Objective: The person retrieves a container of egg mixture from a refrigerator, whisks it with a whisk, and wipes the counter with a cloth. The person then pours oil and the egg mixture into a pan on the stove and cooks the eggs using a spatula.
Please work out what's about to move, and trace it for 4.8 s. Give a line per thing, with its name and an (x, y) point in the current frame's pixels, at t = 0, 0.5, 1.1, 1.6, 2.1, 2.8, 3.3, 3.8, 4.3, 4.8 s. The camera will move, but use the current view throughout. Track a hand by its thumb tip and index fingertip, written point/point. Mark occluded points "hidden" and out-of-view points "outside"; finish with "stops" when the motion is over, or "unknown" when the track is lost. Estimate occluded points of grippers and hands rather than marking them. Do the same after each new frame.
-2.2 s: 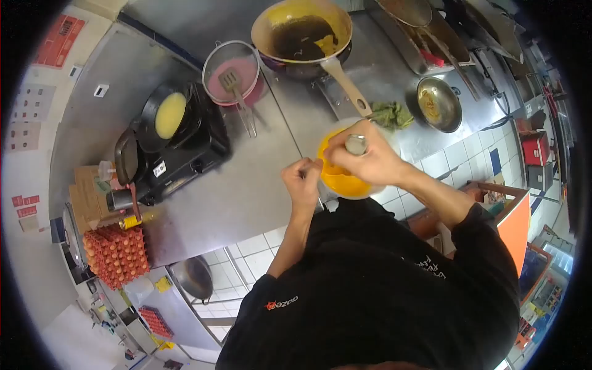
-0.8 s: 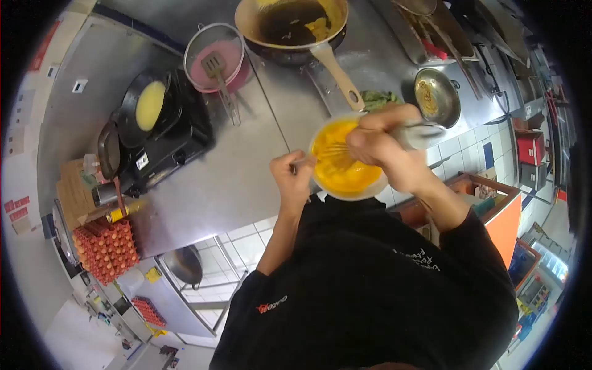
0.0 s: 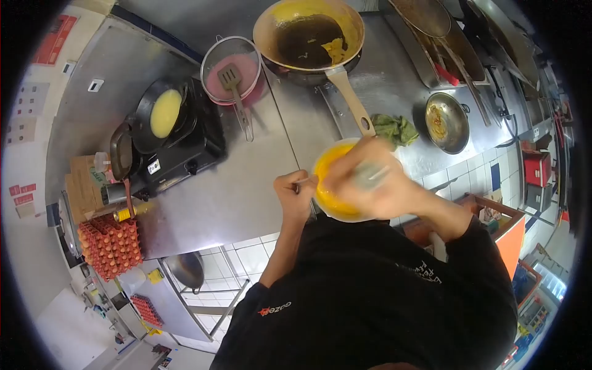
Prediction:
clear plastic measuring jug: (346, 182) (313, 133) (267, 67) (264, 55) (255, 44) (265, 21) (281, 6) outside outside outside
metal wire whisk: (361, 180) (347, 79) (295, 10) (311, 0) outside outside outside outside outside outside
left hand: (311, 175)/(303, 190) (265, 143)/(274, 152) (233, 48)/(236, 65) (245, 25)/(230, 40) (250, 11)/(226, 21) (273, 4)/(246, 10) outside/(256, 0) outside outside (328, 0)/outside
right hand: (330, 184)/(331, 184) (310, 66)/(331, 85) outside outside outside outside outside outside outside outside

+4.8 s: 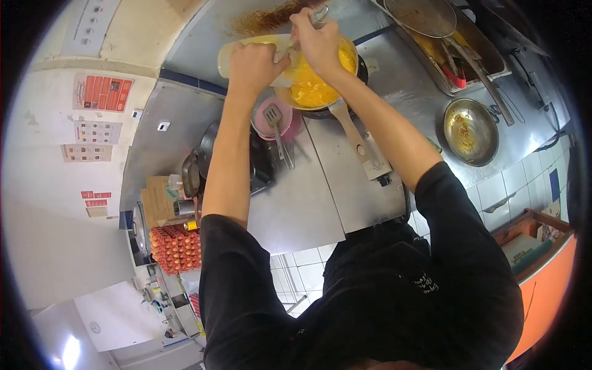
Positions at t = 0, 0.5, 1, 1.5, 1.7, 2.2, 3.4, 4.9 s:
clear plastic measuring jug: (254, 57) (245, 69) (229, 161) (217, 257) (210, 253) (202, 243) stops
metal wire whisk: (303, 35) (320, 36) (233, 148) (208, 249) (199, 247) (187, 235) stops
slotted spatula: (277, 130) (277, 130) (277, 130) (277, 130) (277, 130) (277, 130) (249, 135) (322, 69)
left hand: (289, 57)/(268, 59) (282, 65)/(266, 70) (217, 181)/(227, 185) (219, 272)/(221, 268) (211, 268)/(214, 264) (200, 254)/(208, 253) (194, 301)/(185, 298) (357, 139)/(360, 143)
right hand: (294, 16)/(298, 31) (311, 8)/(312, 25) (199, 147)/(209, 154) (237, 215)/(239, 213) (341, 195)/(344, 193) (382, 184)/(390, 180) (248, 166)/(252, 170) (328, 75)/(318, 71)

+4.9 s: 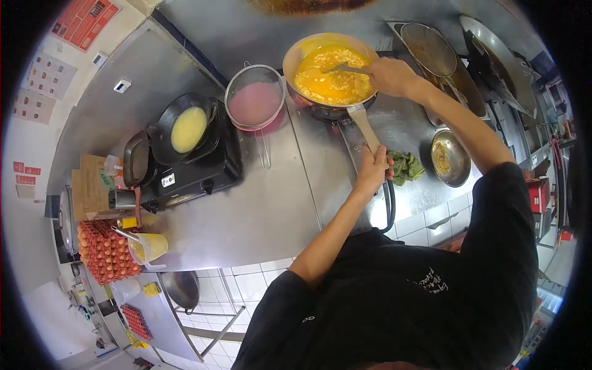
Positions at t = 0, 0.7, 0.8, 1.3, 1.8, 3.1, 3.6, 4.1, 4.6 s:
slotted spatula: (350, 68) (344, 94) (334, 90) (329, 64) (359, 84) (366, 75) (347, 63) (343, 89) (338, 95)
right hand: (374, 77)/(360, 69) (374, 96)/(362, 95) (361, 93)/(350, 92) (354, 73)/(336, 65) (389, 87)/(375, 81) (397, 85)/(397, 82) (371, 73)/(357, 66) (371, 95)/(359, 91) (366, 99)/(356, 96)

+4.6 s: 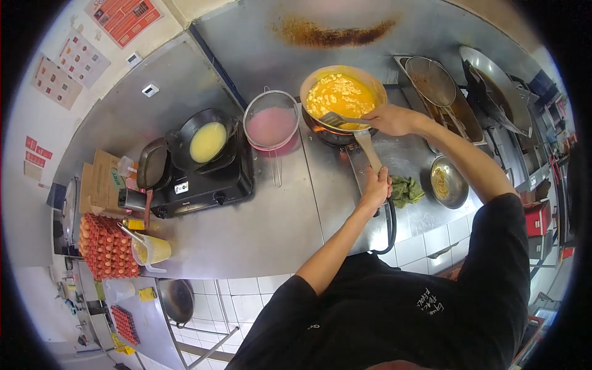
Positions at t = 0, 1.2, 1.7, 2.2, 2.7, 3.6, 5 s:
slotted spatula: (348, 120) (366, 112) (383, 95) (375, 81) (344, 81) (363, 112) (363, 111)
left hand: (386, 166)/(383, 172) (386, 167)/(382, 171) (386, 167)/(382, 172) (386, 167)/(382, 173) (386, 168)/(382, 170) (373, 180)/(368, 179) unknown
right hand: (372, 122)/(363, 120) (395, 109)/(385, 108) (403, 100)/(401, 100) (395, 85)/(383, 82) (368, 82)/(352, 80) (392, 116)/(380, 110) (389, 111)/(381, 108)

